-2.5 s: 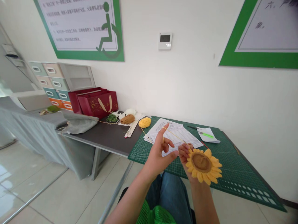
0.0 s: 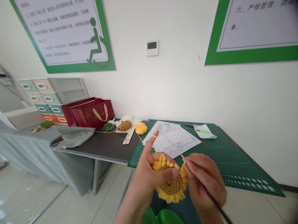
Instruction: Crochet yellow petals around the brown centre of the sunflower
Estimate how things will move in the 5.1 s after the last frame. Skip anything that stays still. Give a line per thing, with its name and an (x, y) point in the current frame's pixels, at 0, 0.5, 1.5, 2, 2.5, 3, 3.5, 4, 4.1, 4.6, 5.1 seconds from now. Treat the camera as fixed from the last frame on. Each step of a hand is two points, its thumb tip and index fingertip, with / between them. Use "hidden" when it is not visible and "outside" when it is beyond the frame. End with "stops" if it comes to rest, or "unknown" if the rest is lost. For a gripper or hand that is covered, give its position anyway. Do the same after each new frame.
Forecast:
yellow crocheted sunflower with brown centre: (170, 180) (172, 185) (172, 187) (171, 186) (173, 185) (169, 181) (179, 193) (177, 185) (180, 181) (184, 194) (183, 200)
crochet hook with dark red handle: (205, 189) (206, 156) (244, 177) (222, 209) (206, 197) (208, 157) (212, 200) (221, 170) (222, 172) (216, 169) (205, 163)
left hand: (184, 172)/(157, 133) (181, 178)/(162, 134) (182, 180)/(165, 135) (184, 183)/(162, 134) (187, 172)/(160, 135) (182, 178)/(162, 133) (190, 184)/(177, 144) (186, 182)/(173, 138) (186, 181)/(170, 135) (197, 187)/(168, 136) (197, 201)/(184, 143)
right hand: (184, 166)/(188, 164) (201, 159)/(196, 161) (209, 179)/(202, 178) (194, 183)/(188, 188) (195, 176)/(189, 179) (198, 158)/(196, 167) (197, 176)/(196, 182) (205, 171)/(202, 170) (204, 170)/(201, 169) (206, 172)/(201, 171) (204, 159)/(201, 171)

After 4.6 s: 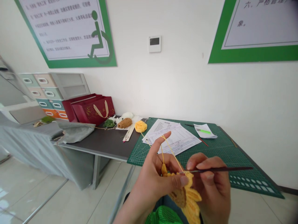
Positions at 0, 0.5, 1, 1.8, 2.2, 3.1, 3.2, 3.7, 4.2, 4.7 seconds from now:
yellow crocheted sunflower with brown centre: (183, 194) (181, 200) (181, 201) (178, 191) (181, 190) (186, 205) (185, 205) (181, 194) (178, 195) (178, 196)
crochet hook with dark red handle: (217, 169) (205, 162) (209, 164) (201, 161) (207, 170) (212, 177) (208, 170) (211, 165) (207, 165) (205, 163)
left hand: (196, 186)/(168, 134) (196, 201)/(185, 141) (191, 207)/(182, 139) (191, 185)/(166, 132) (194, 187)/(160, 129) (199, 194)/(173, 141) (199, 196)/(171, 139) (193, 197)/(172, 138) (192, 191)/(173, 141) (193, 192)/(174, 143)
right hand: (206, 171)/(201, 171) (204, 159)/(201, 171) (207, 162)/(201, 172) (194, 159)/(192, 172) (195, 170)/(193, 170) (204, 175)/(202, 176) (204, 171)/(200, 174) (206, 167)/(201, 170) (201, 165)/(196, 168) (202, 164)/(197, 169)

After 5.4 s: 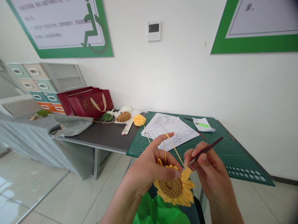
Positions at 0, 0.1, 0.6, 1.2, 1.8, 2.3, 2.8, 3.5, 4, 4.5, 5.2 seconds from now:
yellow crocheted sunflower with brown centre: (174, 185) (174, 185) (171, 182) (174, 176) (173, 171) (173, 170) (176, 186) (174, 177) (175, 175) (175, 175) (175, 179)
crochet hook with dark red handle: (204, 152) (204, 151) (212, 151) (202, 189) (211, 146) (206, 182) (213, 151) (195, 151) (205, 158) (201, 156) (205, 154)
left hand: (189, 180)/(173, 136) (189, 178)/(173, 137) (182, 174)/(173, 137) (190, 166)/(171, 136) (187, 163)/(169, 128) (187, 164)/(169, 131) (187, 176)/(181, 137) (187, 174)/(179, 137) (188, 167)/(174, 133) (188, 167)/(174, 134) (191, 169)/(177, 140)
right hand: (201, 152)/(195, 157) (202, 152)/(195, 157) (203, 158)/(197, 160) (186, 164)/(184, 169) (198, 147)/(195, 155) (184, 160)/(186, 158) (208, 154)/(200, 157) (189, 149)/(189, 160) (186, 157)/(188, 158) (188, 154)/(188, 159) (194, 155)/(191, 157)

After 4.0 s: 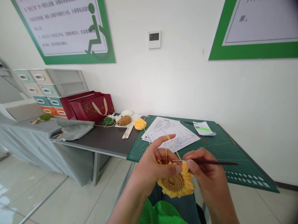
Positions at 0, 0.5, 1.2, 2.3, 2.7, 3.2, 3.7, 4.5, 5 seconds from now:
yellow crocheted sunflower with brown centre: (176, 180) (176, 180) (176, 184) (173, 182) (176, 179) (176, 175) (178, 180) (181, 188) (182, 192)
crochet hook with dark red handle: (206, 162) (202, 161) (205, 158) (230, 193) (201, 195) (219, 156) (207, 202) (200, 155) (207, 156)
left hand: (189, 171)/(175, 137) (189, 172)/(174, 138) (191, 174)/(178, 144) (190, 174)/(180, 148) (193, 170)/(178, 145) (190, 171)/(181, 144) (195, 171)/(185, 146) (194, 189)/(195, 167) (206, 194)/(199, 159)
right hand: (187, 161)/(189, 162) (189, 159)/(189, 163) (194, 160)/(192, 162) (194, 176)/(190, 178) (189, 169)/(184, 174) (202, 156)/(198, 164) (190, 165)/(188, 172) (197, 152)/(196, 161) (206, 156)/(201, 163)

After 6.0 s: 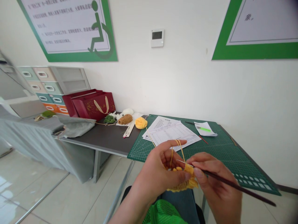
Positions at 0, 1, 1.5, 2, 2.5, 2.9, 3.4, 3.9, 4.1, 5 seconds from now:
yellow crocheted sunflower with brown centre: (183, 179) (182, 173) (179, 184) (179, 184) (179, 186) (178, 185) (180, 189) (177, 164) (179, 176) (185, 186)
crochet hook with dark red handle: (223, 181) (212, 158) (211, 156) (211, 158) (213, 156) (240, 168) (208, 199) (232, 185) (220, 153) (223, 177)
left hand: (201, 186)/(186, 143) (196, 185)/(189, 150) (196, 179)/(189, 152) (193, 179)/(188, 152) (193, 180)/(189, 156) (193, 179)/(188, 156) (197, 179)/(189, 151) (190, 168)/(186, 145) (197, 174)/(189, 153) (196, 173)/(191, 150)
right hand: (194, 169)/(192, 169) (202, 159)/(198, 161) (207, 158)/(201, 162) (207, 159)/(200, 162) (210, 159)/(203, 162) (213, 171)/(206, 171) (194, 173)/(191, 174) (201, 167)/(197, 166) (206, 154)/(204, 163) (200, 166)/(199, 167)

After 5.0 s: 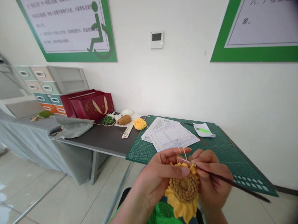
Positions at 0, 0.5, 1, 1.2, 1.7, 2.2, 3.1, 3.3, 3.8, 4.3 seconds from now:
yellow crocheted sunflower with brown centre: (183, 189) (181, 185) (180, 191) (180, 191) (177, 182) (176, 176) (178, 184) (178, 184) (178, 186) (178, 189)
crochet hook with dark red handle: (222, 179) (222, 179) (216, 156) (209, 154) (193, 156) (213, 163) (212, 155) (220, 155) (230, 158) (217, 206)
left hand: (195, 175)/(190, 152) (203, 180)/(190, 151) (197, 187)/(194, 157) (196, 191)/(196, 164) (196, 182)/(191, 172) (193, 173)/(184, 144) (192, 181)/(183, 155) (193, 182)/(183, 154) (193, 182)/(184, 155) (194, 183)/(186, 153)
right hand: (199, 168)/(198, 169) (199, 168)/(201, 170) (212, 159)/(205, 163) (206, 152)/(201, 161) (190, 149)/(191, 162) (194, 160)/(192, 161) (209, 156)/(203, 160) (210, 159)/(205, 160) (214, 163)/(206, 164) (194, 180)/(191, 179)

